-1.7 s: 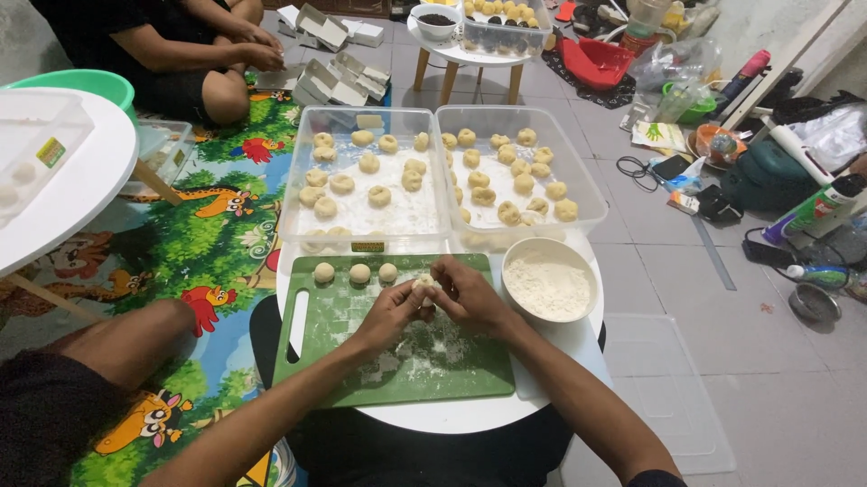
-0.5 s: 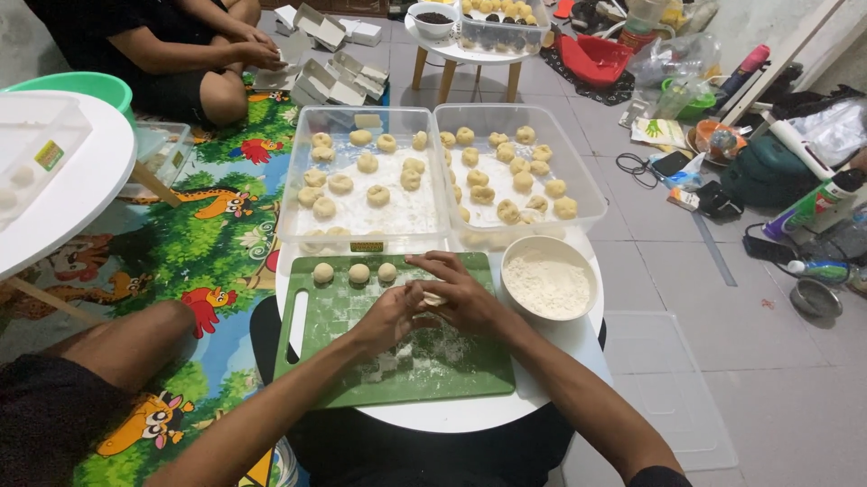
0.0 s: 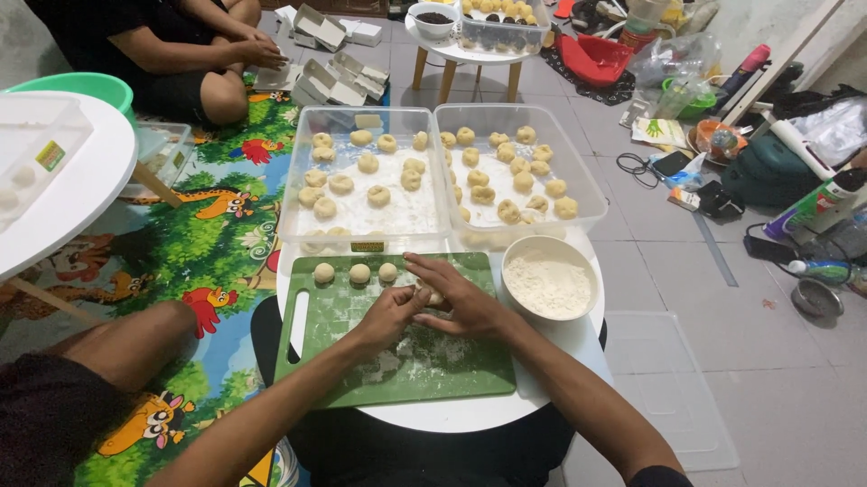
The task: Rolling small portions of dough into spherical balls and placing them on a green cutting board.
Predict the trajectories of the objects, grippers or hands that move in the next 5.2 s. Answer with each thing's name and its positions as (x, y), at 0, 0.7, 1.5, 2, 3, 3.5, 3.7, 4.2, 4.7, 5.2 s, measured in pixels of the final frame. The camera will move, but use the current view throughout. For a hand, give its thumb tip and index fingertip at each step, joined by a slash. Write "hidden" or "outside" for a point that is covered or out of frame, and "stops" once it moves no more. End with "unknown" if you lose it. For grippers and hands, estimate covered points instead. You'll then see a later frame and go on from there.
right hand: (417, 318)/(403, 266) (423, 308)/(416, 269) (418, 302)/(408, 284) (419, 317)/(405, 288) (424, 298)/(410, 287) (418, 315)/(408, 280) (421, 302)/(411, 288) (417, 313)/(408, 276) (422, 302)/(407, 283) (416, 309)/(407, 287)

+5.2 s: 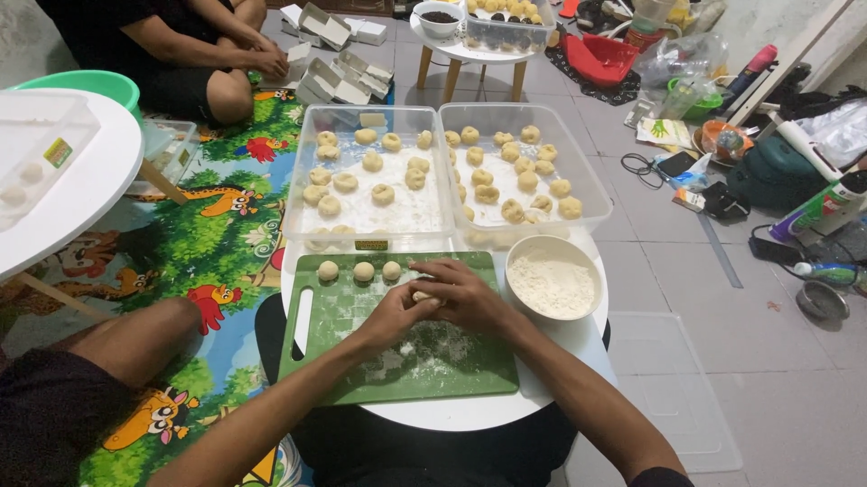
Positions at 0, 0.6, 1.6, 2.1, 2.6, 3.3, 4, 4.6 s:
small pale dough ball: (423, 296) (431, 302) (431, 298) (430, 301) (428, 297) (432, 297) (441, 299) (431, 295)
left hand: (437, 303)/(446, 286) (436, 299)/(445, 286) (432, 285)/(442, 296) (428, 285)/(448, 292) (436, 297)/(443, 301) (433, 292)/(445, 297) (441, 299)/(453, 300) (434, 291)/(447, 290)

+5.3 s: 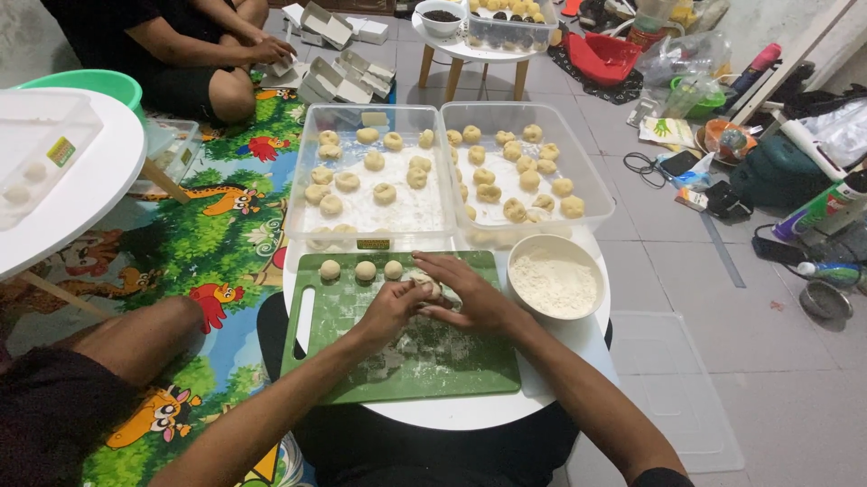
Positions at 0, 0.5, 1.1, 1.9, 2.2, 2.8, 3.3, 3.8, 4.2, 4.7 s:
small pale dough ball: (424, 285) (426, 292) (428, 299) (427, 297) (442, 303) (433, 298) (434, 292) (435, 291) (432, 292) (424, 290)
left hand: (438, 283)/(434, 307) (435, 287)/(451, 302) (437, 297)/(445, 311) (442, 295)/(455, 300) (444, 294)/(452, 294) (454, 297)/(446, 300) (439, 288)/(437, 296) (437, 286)/(446, 291) (441, 294)/(450, 303) (441, 291)/(450, 298)
right hand: (424, 310)/(412, 263) (426, 302)/(416, 286) (426, 313)/(411, 290) (425, 311)/(410, 286) (423, 301)/(426, 295) (424, 310)/(426, 289) (424, 308)/(417, 275) (425, 304)/(420, 278) stops

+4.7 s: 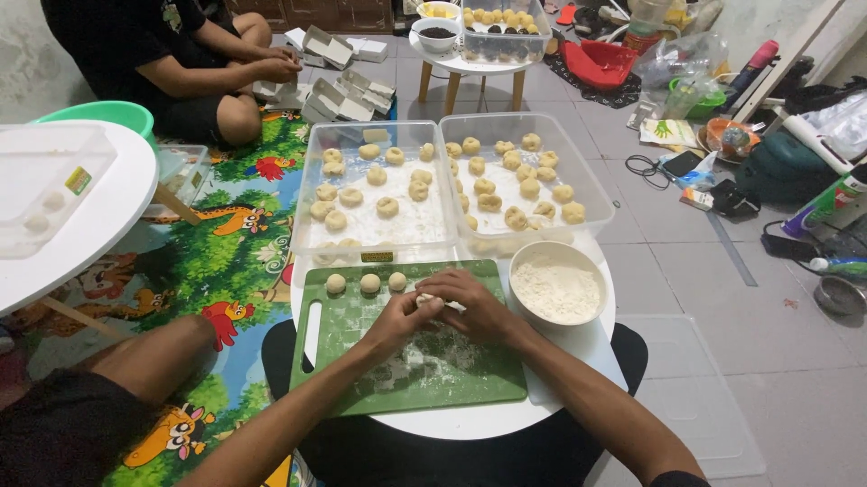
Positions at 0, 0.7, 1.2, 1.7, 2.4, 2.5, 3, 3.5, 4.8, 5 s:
left hand: (443, 301)/(453, 307) (442, 304)/(451, 303) (440, 303)/(453, 310) (442, 297)/(450, 316) (446, 309)/(431, 343) (447, 304)/(432, 340) (444, 312)/(449, 329) (444, 312)/(447, 329) (440, 312)/(420, 335) (443, 307)/(420, 340)
right hand: (429, 311)/(419, 293) (428, 313)/(417, 295) (426, 321)/(416, 285) (424, 311)/(413, 289) (427, 320)/(419, 308) (428, 315)/(422, 304) (429, 336)/(409, 304) (431, 318)/(431, 300) (430, 327)/(416, 299) (431, 317)/(428, 298)

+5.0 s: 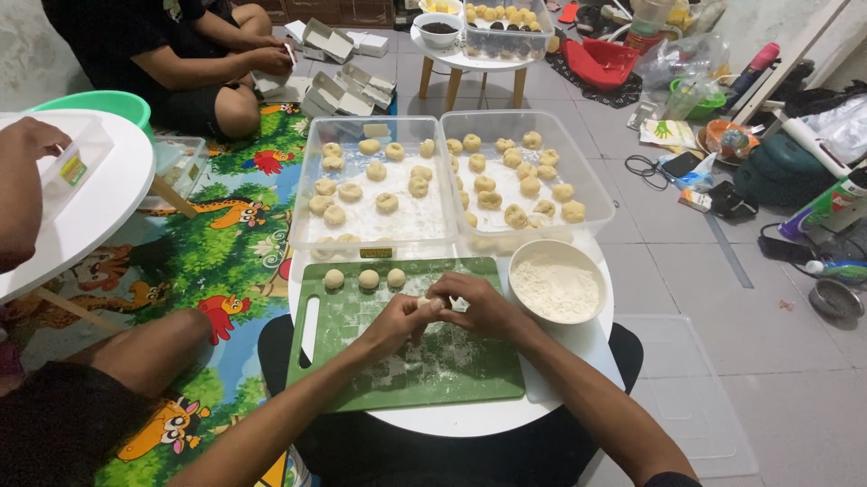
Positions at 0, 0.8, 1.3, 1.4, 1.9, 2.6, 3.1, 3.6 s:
left hand: (443, 304)/(420, 336) (439, 298)/(442, 322) (439, 297)/(425, 327) (439, 300)/(421, 333) (440, 301)/(429, 318) (444, 299)/(435, 324) (435, 291)/(435, 316) (431, 295)/(430, 313)

